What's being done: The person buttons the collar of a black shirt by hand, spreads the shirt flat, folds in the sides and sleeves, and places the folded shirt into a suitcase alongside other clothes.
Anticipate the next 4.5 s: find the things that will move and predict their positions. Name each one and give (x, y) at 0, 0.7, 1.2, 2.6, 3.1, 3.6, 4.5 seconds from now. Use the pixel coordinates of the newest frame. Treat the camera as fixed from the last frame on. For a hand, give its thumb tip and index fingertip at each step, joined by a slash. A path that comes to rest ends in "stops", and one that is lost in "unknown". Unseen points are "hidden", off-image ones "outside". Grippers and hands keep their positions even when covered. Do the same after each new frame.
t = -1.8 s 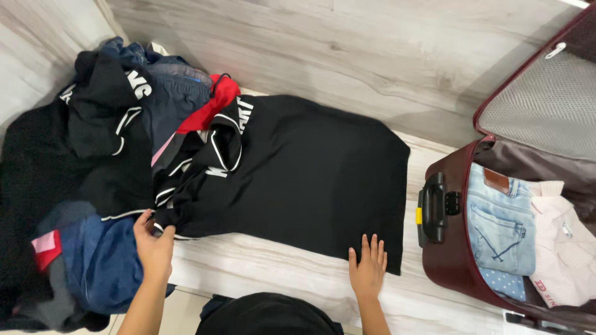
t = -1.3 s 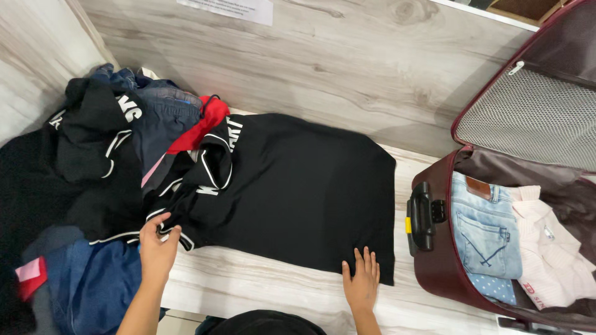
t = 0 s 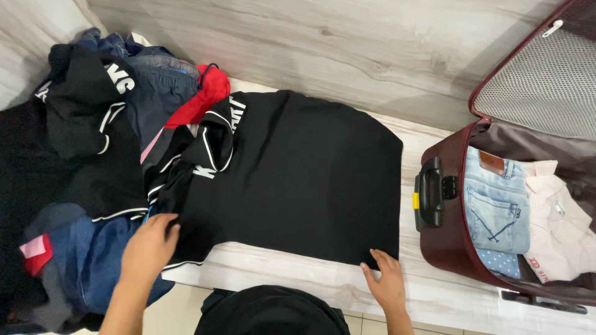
left hand: (175, 229)/(172, 219) (236, 210)/(227, 188) (171, 248)/(152, 240) (202, 164)/(192, 135) (185, 173)/(178, 151) (202, 222)/(204, 224) (176, 192)/(170, 178)
right hand: (360, 266)/(370, 248) (354, 239)/(370, 223) (387, 277)/(389, 264) (337, 229)/(342, 215) stops

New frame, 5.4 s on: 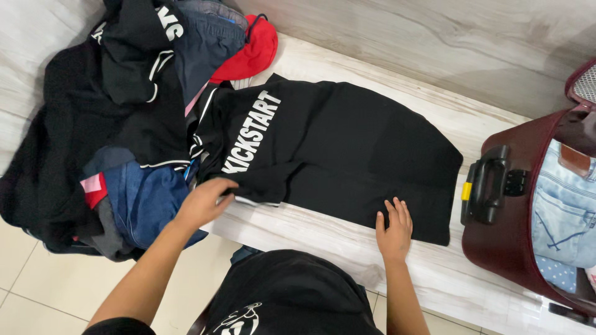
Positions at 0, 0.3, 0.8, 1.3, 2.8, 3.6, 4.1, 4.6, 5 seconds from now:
black KICKSTART polo shirt with white trim: (326, 156) (327, 157) (326, 164) (323, 172) (337, 178) (326, 173) (325, 167) stops
left hand: (233, 201)/(235, 188) (228, 125)/(219, 109) (255, 195)/(253, 169) (262, 165)/(268, 142) (309, 220)/(315, 195) (230, 130)/(225, 116) (221, 203)/(213, 187) (228, 171)/(226, 167) (222, 188)/(212, 172)
right hand: (380, 213)/(388, 202) (381, 214)/(389, 204) (375, 229)/(384, 213) (424, 226)/(428, 211) (413, 224)/(430, 207) (351, 208)/(361, 193) (301, 206)/(311, 188) stops

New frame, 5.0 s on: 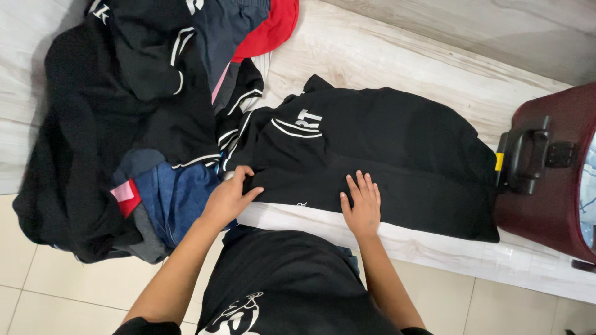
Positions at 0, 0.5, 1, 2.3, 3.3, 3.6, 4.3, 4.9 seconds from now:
black KICKSTART polo shirt with white trim: (365, 156) (364, 157) (364, 159) (373, 171) (372, 172) (360, 184) (368, 189) (362, 174)
left hand: (264, 186)/(250, 170) (286, 192)/(291, 172) (283, 177)/(276, 145) (274, 156)/(273, 148) (315, 188)/(324, 161) (289, 199)/(299, 175) (311, 158)/(310, 143) (308, 137)/(300, 132)
right hand: (342, 193)/(349, 176) (342, 197)/(349, 176) (345, 196)/(352, 179) (327, 154)/(333, 147) (382, 190)/(406, 174) (358, 216)/(381, 195) (422, 212)/(441, 201) (442, 189)/(447, 184)

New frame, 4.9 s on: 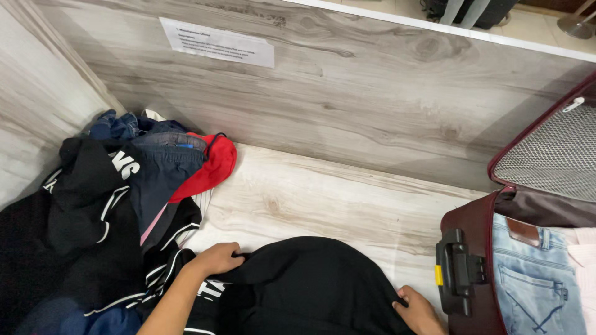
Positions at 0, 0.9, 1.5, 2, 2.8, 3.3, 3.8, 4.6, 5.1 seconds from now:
black KICKSTART polo shirt with white trim: (303, 293) (304, 300) (299, 291) (303, 300) (305, 309) (280, 334) (285, 322) stops
left hand: (242, 260)/(237, 255) (244, 219)/(239, 201) (222, 212)/(225, 202) (247, 241)/(238, 224) (197, 292)/(204, 285) (194, 248)/(186, 239) (177, 245)/(169, 241) (199, 301)/(194, 295) (212, 283)/(218, 274)
right hand: (392, 301)/(397, 294) (407, 271)/(418, 253) (415, 278)/(422, 267) (396, 276)/(400, 265) outside/(414, 327) (380, 332)/(382, 318) (369, 324)/(376, 308) (403, 334)/(407, 327) outside/(403, 327)

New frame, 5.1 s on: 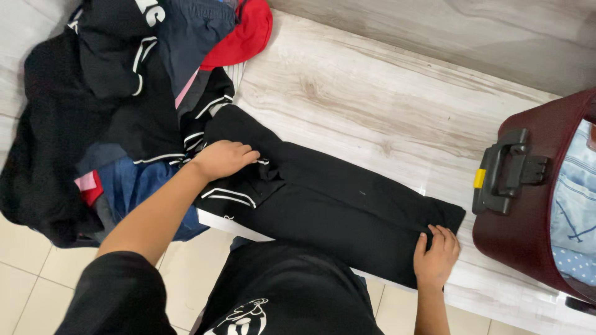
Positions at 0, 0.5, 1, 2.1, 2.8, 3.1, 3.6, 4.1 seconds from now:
black KICKSTART polo shirt with white trim: (326, 203) (327, 204) (335, 207) (338, 187) (338, 191) (325, 205) (325, 205) (313, 196)
left hand: (248, 164)/(254, 157) (260, 155)/(268, 142) (263, 175)/(258, 148) (300, 166)/(298, 138) (314, 179)/(314, 152) (311, 182)/(312, 157) (295, 190)/(299, 166) (294, 184)/(298, 160)
right hand: (424, 236)/(431, 228) (422, 238)/(431, 229) (400, 219)/(422, 202) (435, 189)/(456, 175) (389, 195)/(410, 175) (390, 201)/(409, 185) (372, 216)/(392, 203) (402, 221)/(431, 218)

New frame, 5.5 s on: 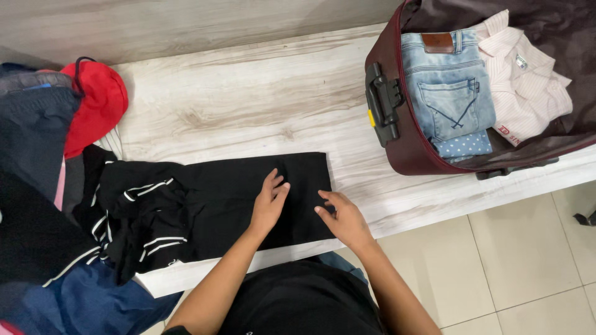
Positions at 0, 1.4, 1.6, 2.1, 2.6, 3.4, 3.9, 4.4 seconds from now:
black KICKSTART polo shirt with white trim: (219, 209) (264, 195) (262, 198) (240, 209) (195, 220) (214, 222) (203, 213) (191, 205)
left hand: (287, 186)/(275, 169) (243, 207)/(229, 188) (244, 210)/(230, 191) (232, 214)/(222, 196) (238, 200)/(235, 184) (232, 182)/(224, 166) (209, 210)/(198, 188) (170, 229)/(169, 203)
right hand: (317, 211)/(320, 192) (346, 173)/(344, 148) (355, 167)/(362, 145) (353, 171)/(363, 158) (253, 229)/(259, 204) (246, 252)/(249, 234) (256, 221)/(250, 190) (261, 230)/(258, 213)

